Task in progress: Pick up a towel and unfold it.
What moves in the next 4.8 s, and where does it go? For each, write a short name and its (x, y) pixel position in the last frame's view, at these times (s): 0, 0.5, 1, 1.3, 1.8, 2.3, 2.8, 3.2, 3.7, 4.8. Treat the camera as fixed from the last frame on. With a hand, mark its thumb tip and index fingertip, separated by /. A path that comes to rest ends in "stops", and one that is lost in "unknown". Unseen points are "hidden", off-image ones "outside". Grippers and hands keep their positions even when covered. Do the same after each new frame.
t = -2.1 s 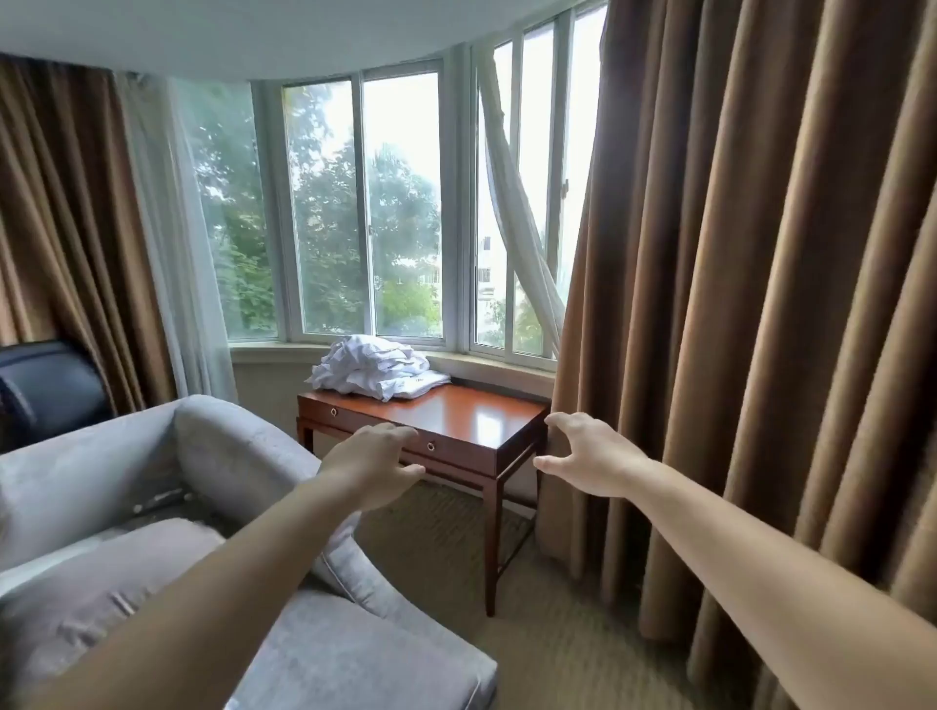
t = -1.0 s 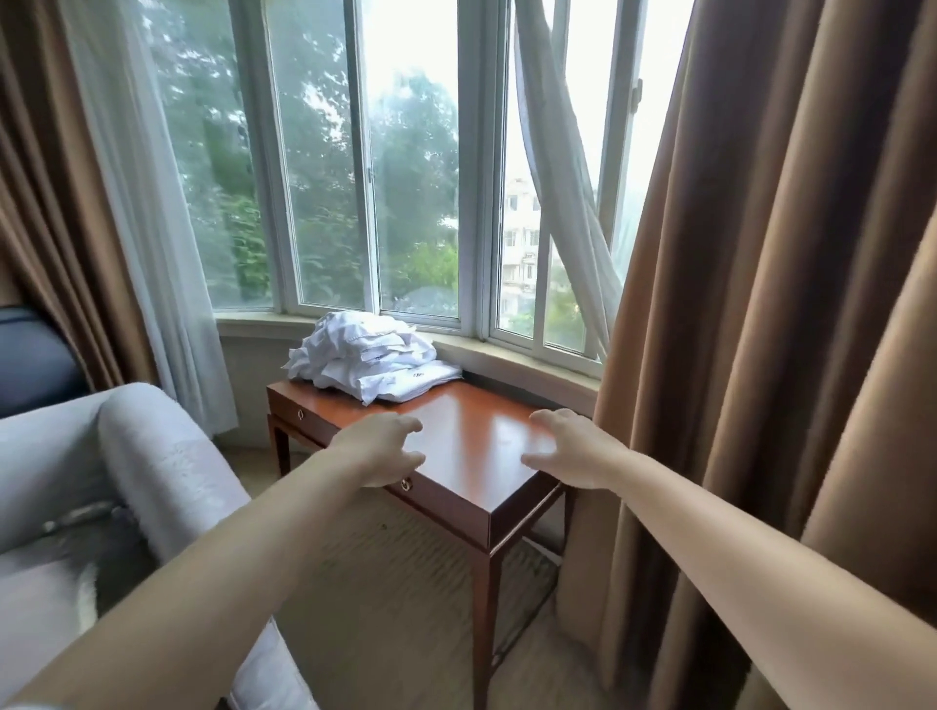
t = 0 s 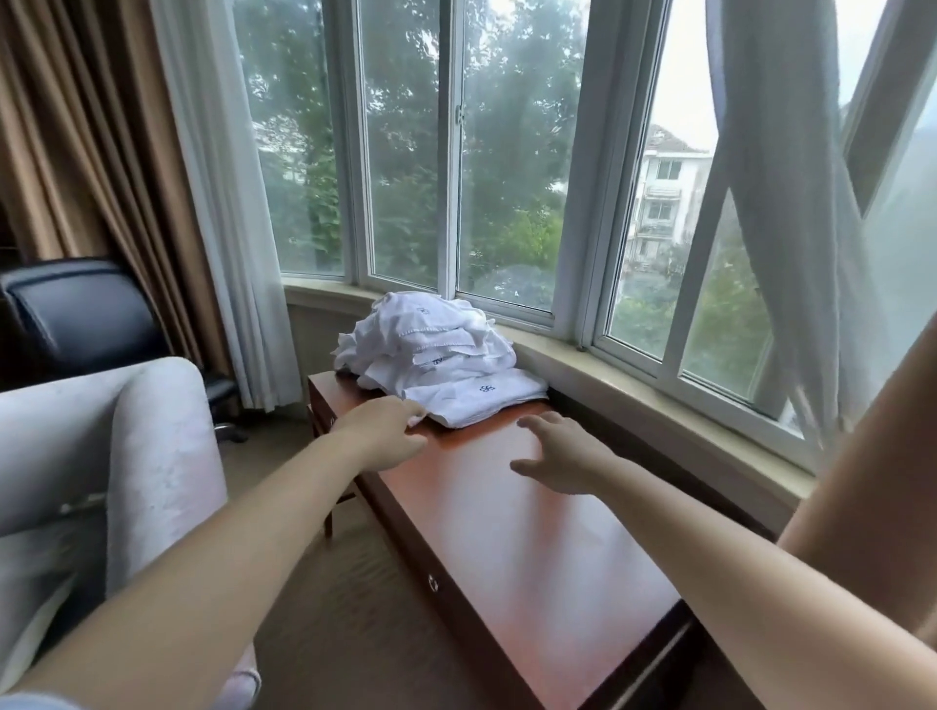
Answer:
white towel with blue flower logo: (426, 315) (426, 315) (426, 315) (426, 315) (426, 315) (413, 317) (410, 302) (403, 290) (412, 304) (429, 295)
left hand: (424, 434)/(425, 404) (395, 370)/(394, 360) (378, 329)/(379, 323) (393, 316)/(395, 313) (401, 301)/(406, 294) (399, 303)/(397, 302) (403, 277)/(403, 278) (410, 257)/(408, 255) (395, 307)/(399, 295) (412, 278)/(410, 278)
right hand: (509, 462)/(518, 417) (452, 381)/(462, 360) (424, 341)/(435, 327) (434, 325)/(445, 312) (429, 316)/(439, 304) (417, 312)/(431, 305) (423, 290)/(424, 290) (407, 280)/(418, 280) (422, 293)/(429, 292) (425, 288)/(432, 280)

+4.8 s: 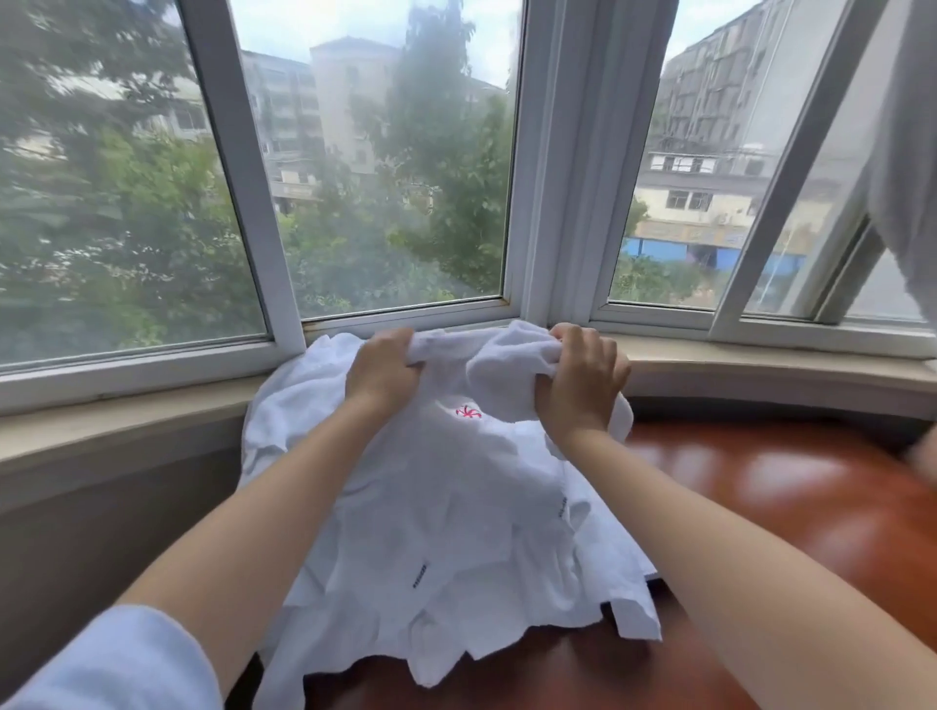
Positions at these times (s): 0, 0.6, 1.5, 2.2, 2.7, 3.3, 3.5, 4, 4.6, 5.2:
white towel with blue flower logo: (483, 373) (672, 413) (819, 481) (854, 448) (885, 479) outside outside outside outside outside
left hand: (418, 354)/(414, 357) (668, 339)/(659, 353) (829, 434)/(807, 442) (839, 421)/(795, 407) (930, 515)/outside outside outside outside outside outside
right hand: (552, 370)/(551, 342) (773, 367)/(770, 360) (911, 445)/(912, 446) outside/(929, 463) outside outside outside outside outside outside

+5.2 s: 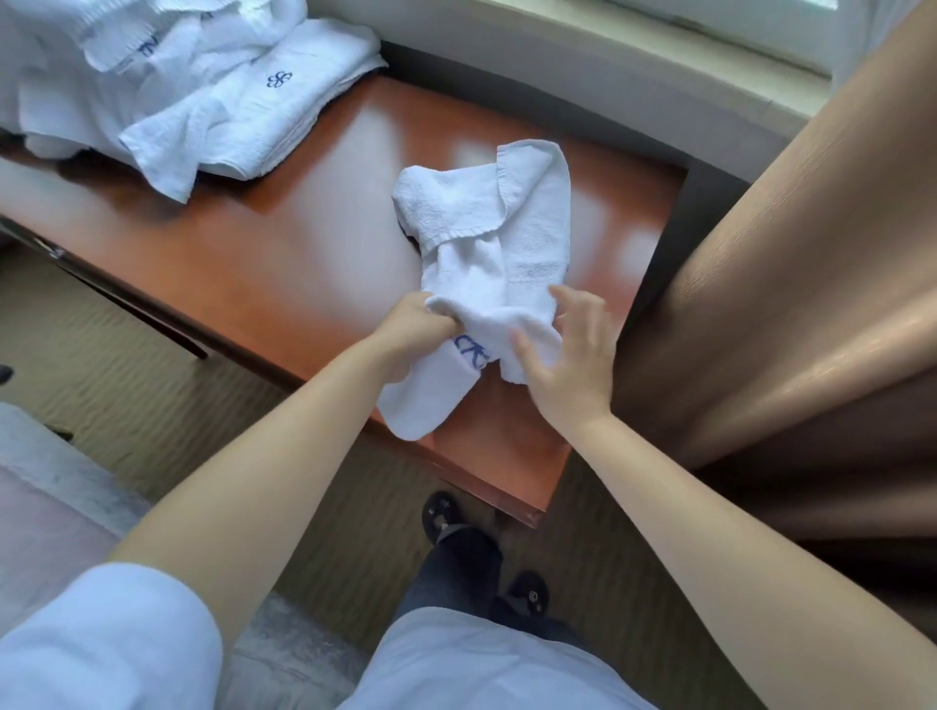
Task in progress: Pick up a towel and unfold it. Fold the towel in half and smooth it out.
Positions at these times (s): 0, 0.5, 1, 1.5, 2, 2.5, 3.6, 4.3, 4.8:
white towel with blue flower logo: (483, 278) (484, 302) (487, 326) (488, 345) (467, 263) (455, 295) (484, 253) (475, 258) (480, 231)
left hand: (463, 326)/(462, 323) (479, 380)/(490, 347) (445, 472)/(458, 467) (433, 387)/(428, 380) (394, 200)/(414, 201) (408, 303)/(418, 275) (268, 68)/(264, 78) (386, 271)/(358, 264) (329, 184)/(326, 198)
right hand: (515, 333)/(544, 291) (532, 319)/(532, 346) (510, 450)/(556, 465) (524, 353)/(515, 363) (565, 192)/(562, 194) (495, 296)/(509, 295) (694, 53)/(691, 53) (571, 270)/(602, 252) (641, 163)/(631, 185)

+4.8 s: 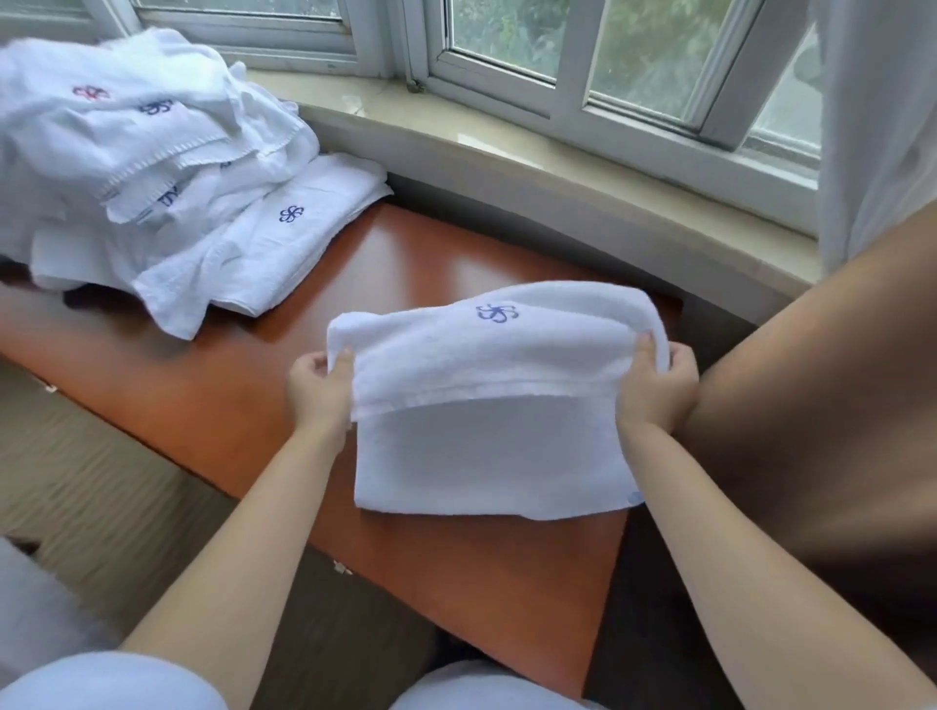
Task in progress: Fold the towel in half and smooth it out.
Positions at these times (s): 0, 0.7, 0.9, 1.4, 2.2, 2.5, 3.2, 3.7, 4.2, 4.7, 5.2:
white towel with blue flower logo: (498, 395) (490, 428) (483, 406) (480, 436) (487, 451) (479, 433) (487, 445) (492, 391) (482, 353) (463, 261) (468, 318)
left hand: (346, 347)/(342, 359) (397, 464)/(397, 473) (351, 442)/(351, 444) (346, 512)/(347, 520) (316, 372)/(323, 366) (330, 483)/(337, 483) (362, 552)/(354, 556) (335, 289)/(334, 311) (168, 175)/(158, 216) (233, 189)/(242, 229) (250, 190)/(253, 202)
right hand: (653, 338)/(644, 353) (603, 441)/(605, 440) (643, 442)/(641, 430) (641, 487)/(637, 484) (643, 345)/(632, 348) (627, 457)/(610, 453) (625, 497)/(623, 496) (643, 290)/(644, 292) (758, 141)/(762, 154) (719, 156)/(698, 181) (699, 182)/(682, 192)

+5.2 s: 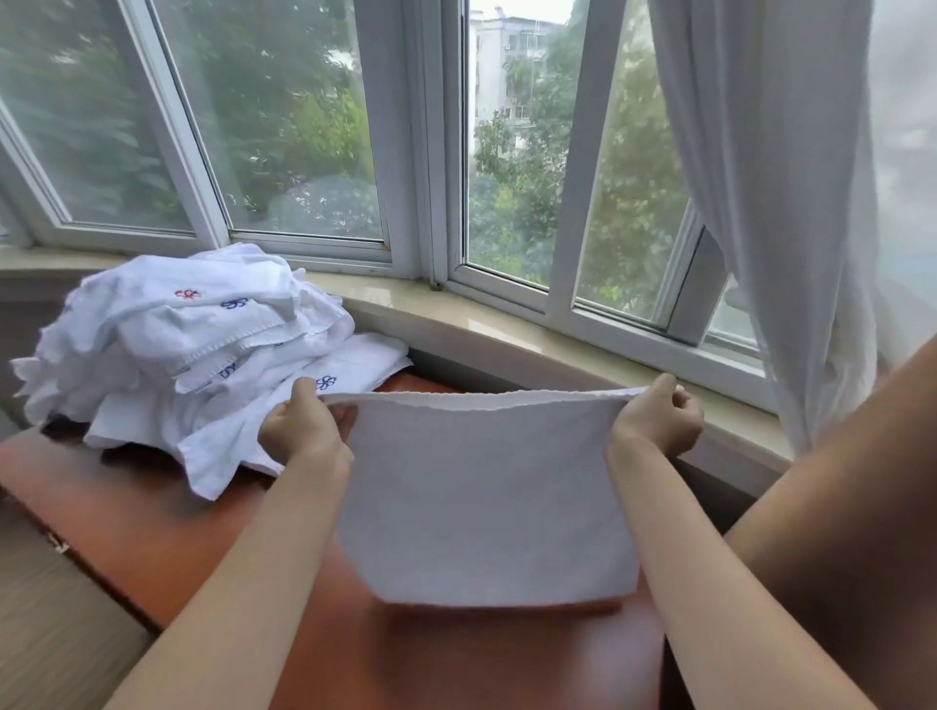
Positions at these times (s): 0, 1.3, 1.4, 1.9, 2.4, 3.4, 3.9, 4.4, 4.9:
white towel with blue flower logo: (486, 495) (487, 580) (489, 574) (501, 623) (496, 622) (493, 620) (492, 620) (496, 618) (507, 610)
left hand: (317, 387)/(319, 398) (355, 657)/(354, 665) (334, 648)/(333, 671) outside (365, 596)/(384, 577) (341, 507)/(351, 490) (377, 609)/(371, 620) (372, 596)/(376, 621) (328, 583)/(341, 571)
right hand: (668, 385)/(655, 392) (634, 628)/(626, 629) (646, 631)/(637, 636) (588, 655)/(583, 624) (485, 622)/(481, 597) (458, 580)/(453, 557) (568, 580)/(570, 561) (584, 572)/(593, 579) (663, 553)/(688, 556)

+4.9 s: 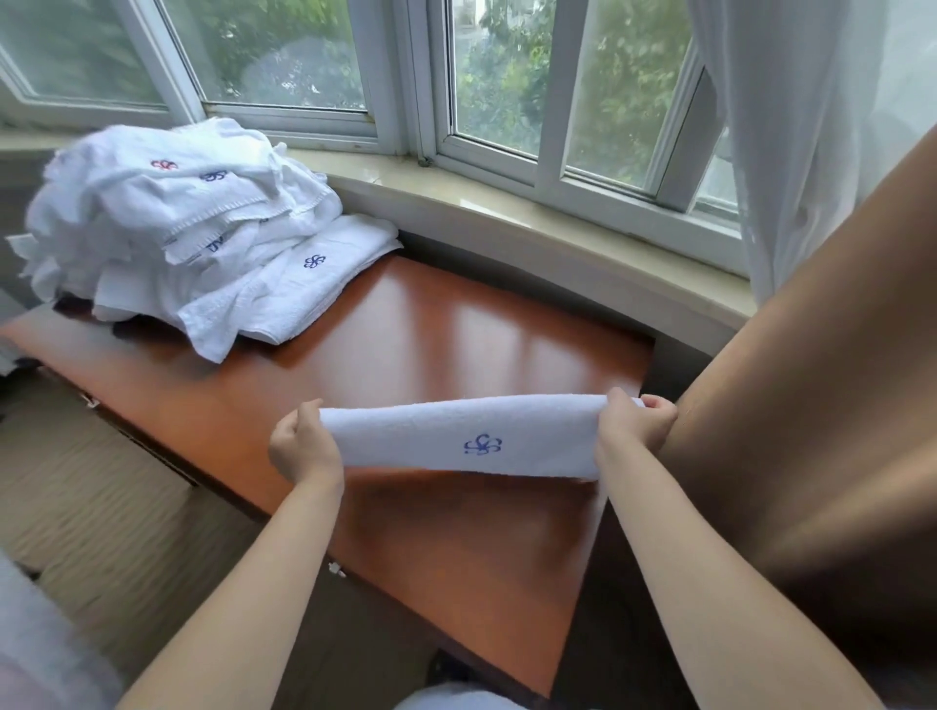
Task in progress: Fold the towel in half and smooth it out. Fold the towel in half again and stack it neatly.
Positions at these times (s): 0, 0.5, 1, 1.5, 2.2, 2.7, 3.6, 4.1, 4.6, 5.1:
white towel with blue flower logo: (471, 435) (460, 439) (487, 431) (486, 450) (494, 494) (498, 496) (349, 471) (258, 423) (248, 342) (240, 268)
left hand: (312, 407)/(326, 403) (331, 375)/(334, 387) (381, 423)/(366, 420) (383, 454)/(372, 461) (407, 548)/(397, 549) (414, 582)/(405, 587) (251, 468)/(263, 461) (152, 415)/(150, 412) (174, 323)/(183, 291) (192, 221)/(223, 203)
right hand: (617, 393)/(640, 398) (565, 371)/(581, 367) (588, 455)/(611, 448) (599, 479)/(622, 486) (588, 453)/(601, 460) (608, 470)/(623, 469) (440, 401)/(453, 381) (321, 328)/(338, 313) (280, 266)/(277, 262) (299, 219)/(300, 206)

